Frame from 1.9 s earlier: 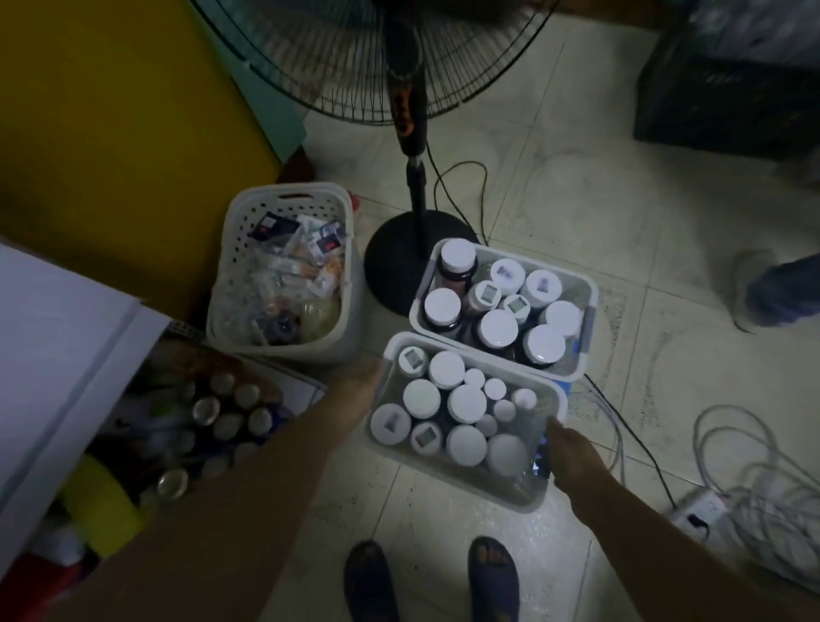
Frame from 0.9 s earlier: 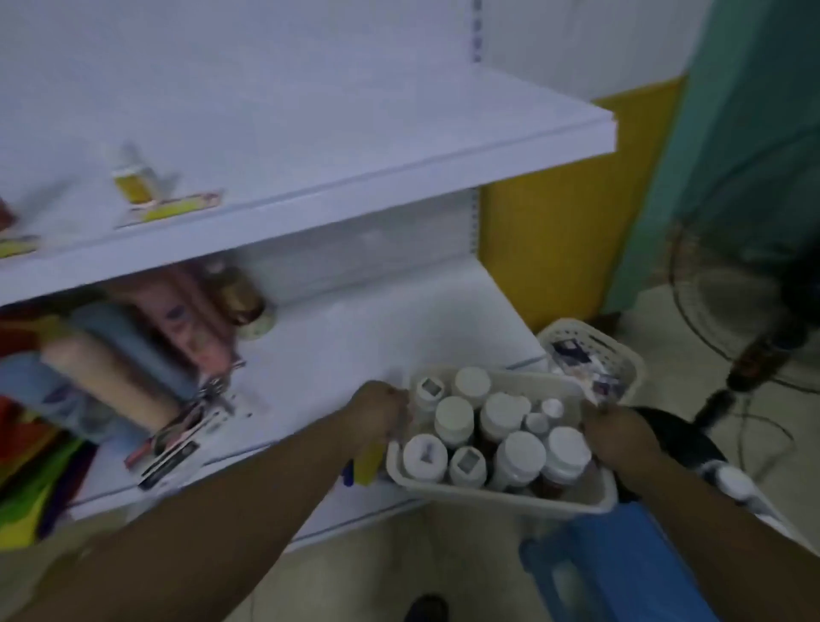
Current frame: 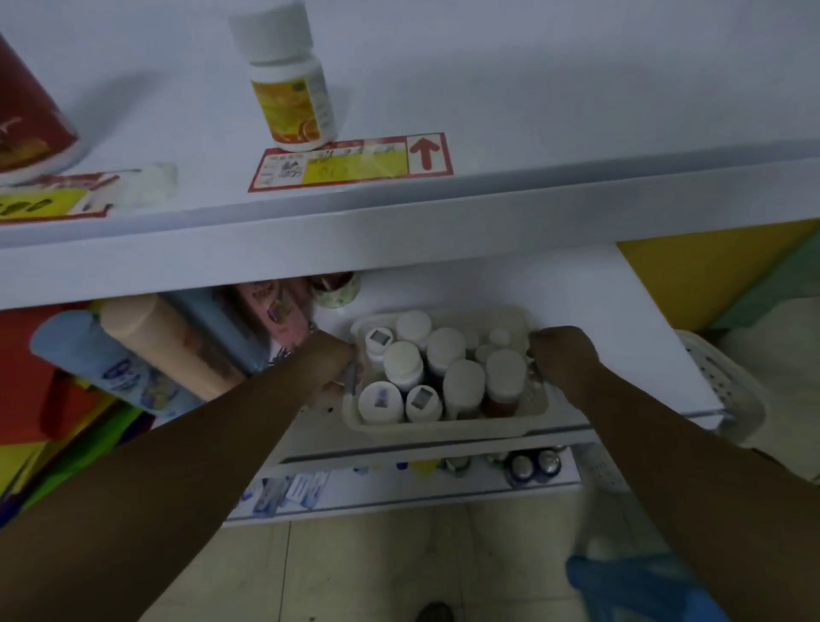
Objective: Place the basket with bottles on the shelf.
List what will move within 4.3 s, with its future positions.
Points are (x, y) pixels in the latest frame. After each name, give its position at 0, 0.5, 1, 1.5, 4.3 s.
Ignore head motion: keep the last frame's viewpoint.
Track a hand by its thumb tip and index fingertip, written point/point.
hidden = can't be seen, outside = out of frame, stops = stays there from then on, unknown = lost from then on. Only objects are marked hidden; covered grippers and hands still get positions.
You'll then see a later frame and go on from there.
white basket with grey handles: outside outside outside outside (625, 382)
left hand: (356, 365)/(360, 370) (376, 325)/(357, 317) (778, 421)/(793, 371) outside (601, 339)/(567, 313)
right hand: (529, 342)/(521, 357) (545, 341)/(553, 336) outside outside (740, 331)/(731, 355)

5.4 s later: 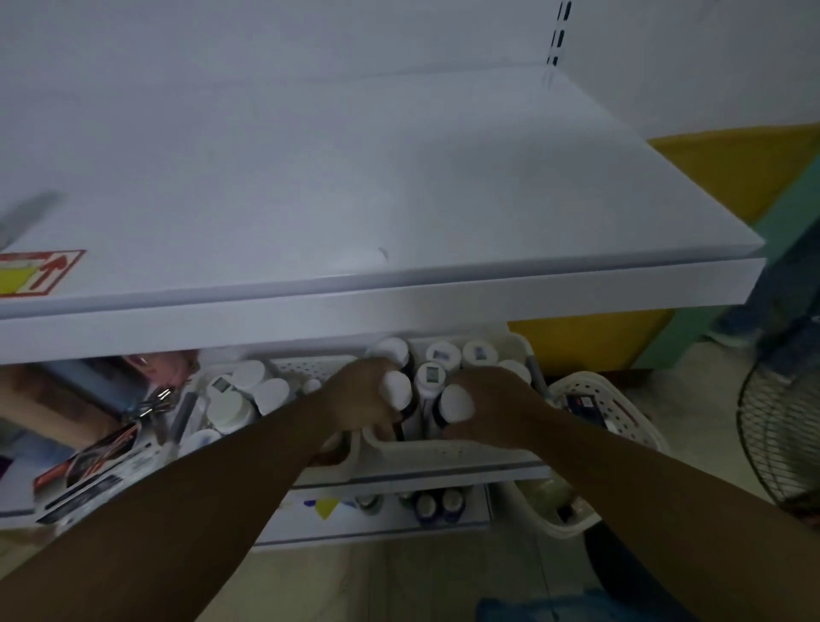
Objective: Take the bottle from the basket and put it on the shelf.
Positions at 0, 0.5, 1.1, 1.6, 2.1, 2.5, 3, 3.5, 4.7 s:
dark bottle with pink label: (398, 403) (363, 388) outside hidden hidden hidden hidden outside hidden
dark bottle with pink label: (451, 410) (440, 380) (33, 570) hidden hidden hidden hidden hidden hidden
left hand: (399, 419)/(401, 380) (370, 367)/(361, 354) outside unknown
right hand: (442, 426)/(445, 381) (427, 340)/(431, 321) outside/(11, 453) unknown

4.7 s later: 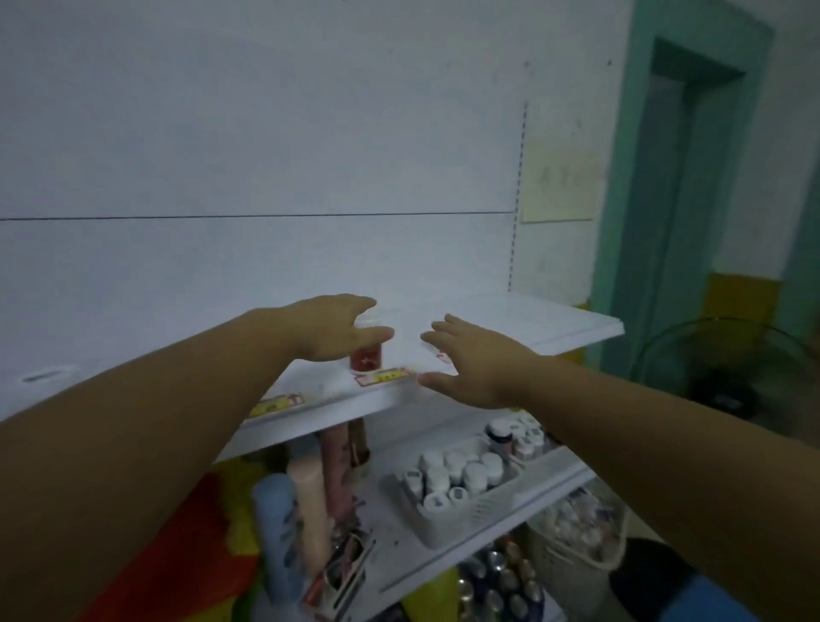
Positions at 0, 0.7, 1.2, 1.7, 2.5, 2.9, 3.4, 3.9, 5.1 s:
dark bottle with pink label: (498, 439) (498, 439) (498, 439) (504, 435) (521, 446) (427, 458) (113, 412) outside outside
dark bottle with pink label: hidden (558, 435) (558, 435) (556, 433) (553, 434) (462, 432) (222, 370) outside outside
left hand: (392, 328)/(375, 297) (527, 422)/(514, 424) (520, 424)/(513, 418) (516, 431)/(495, 430) (508, 421)/(500, 416) (412, 415)/(382, 409) (86, 359)/(71, 350) outside outside
right hand: (418, 372)/(420, 325) (573, 432)/(575, 410) (566, 433)/(561, 411) (552, 435)/(552, 423) (542, 411)/(530, 413) (449, 384)/(410, 399) (206, 307)/(162, 337) outside outside

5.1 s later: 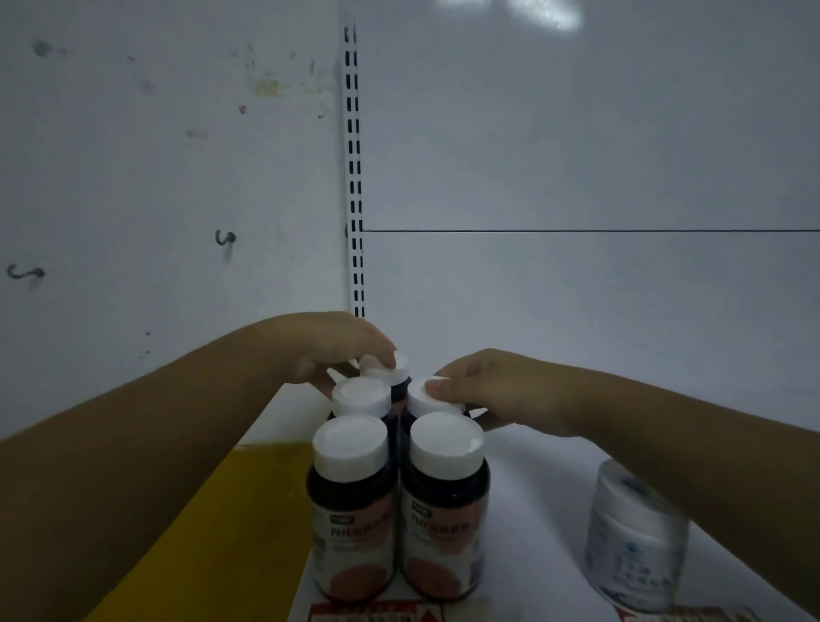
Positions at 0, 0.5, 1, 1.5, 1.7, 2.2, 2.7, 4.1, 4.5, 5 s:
dark bottle with pink label: (387, 378) (403, 375) stops
dark bottle with pink label: (433, 404) (456, 432) stops
left hand: (392, 367)/(396, 358) (578, 309)/(543, 251) outside unknown
right hand: (422, 386)/(421, 411) (641, 349)/(629, 302) outside unknown

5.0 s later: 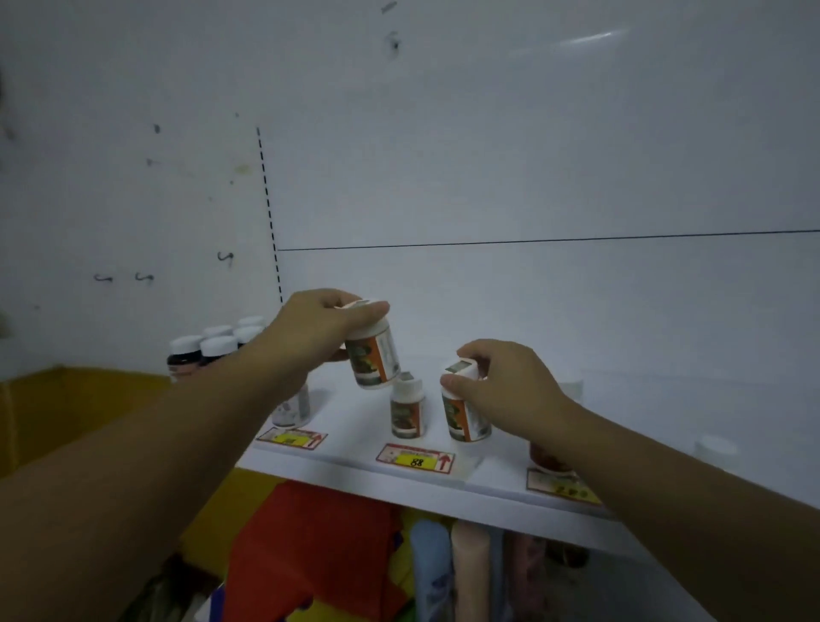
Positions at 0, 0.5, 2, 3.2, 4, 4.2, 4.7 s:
white bottle with orange and green label: (370, 345) (400, 346) hidden hidden hidden hidden (419, 373)
white bottle with orange and green label: (465, 401) (443, 412) hidden hidden hidden (442, 409) (442, 409)
left hand: (381, 298)/(372, 304) (411, 323)/(401, 324) outside outside outside outside outside/(615, 579)
right hand: (443, 370)/(453, 347) (435, 388)/(434, 372) outside outside outside outside (706, 604)/(663, 571)

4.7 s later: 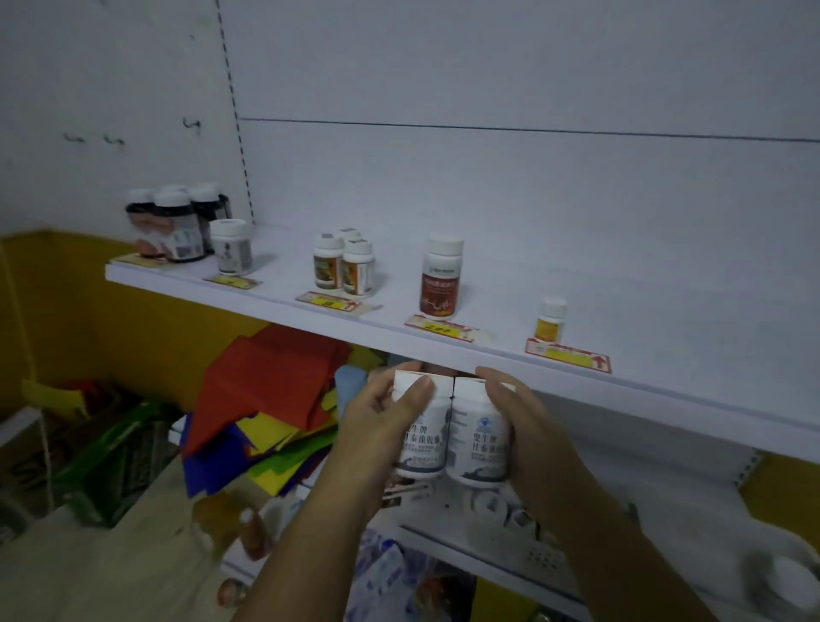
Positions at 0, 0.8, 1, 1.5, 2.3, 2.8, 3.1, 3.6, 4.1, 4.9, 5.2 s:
white bottle with grey label: (420, 426) (187, 172) (181, 154) (218, 199) (233, 213) hidden hidden hidden hidden hidden hidden
white bottle with grey label: (480, 432) (243, 224) (245, 229) (255, 248) (248, 246) hidden hidden hidden hidden hidden hidden
white bottle with plain cap: (788, 587) (788, 587) (788, 587) (788, 587) (788, 587) (788, 587) (788, 587) (788, 587) (782, 577) (695, 517) (670, 512)
white bottle with red label: (592, 532) (592, 532) (592, 532) (592, 532) (592, 532) (592, 532) (592, 532) (592, 532) (592, 532) (627, 500) (627, 511)
left hand: (432, 388)/(427, 365) (190, 160)/(196, 154) (184, 130)/(180, 116) (260, 195)/(272, 188) (289, 162)/(312, 165) (595, 268)/(614, 229) outside (677, 515)/(672, 497) (628, 500)/(620, 493) (634, 501)/(622, 478) (631, 471)/(617, 467)
right hand: (480, 380)/(465, 366) (241, 216)/(263, 199) (234, 214)/(260, 193) (248, 238)/(277, 220) (288, 184)/(316, 143) (619, 391)/(688, 323) outside (798, 619)/(817, 582) (806, 606)/(775, 542) (723, 504)/(724, 481) (699, 482)/(663, 470)

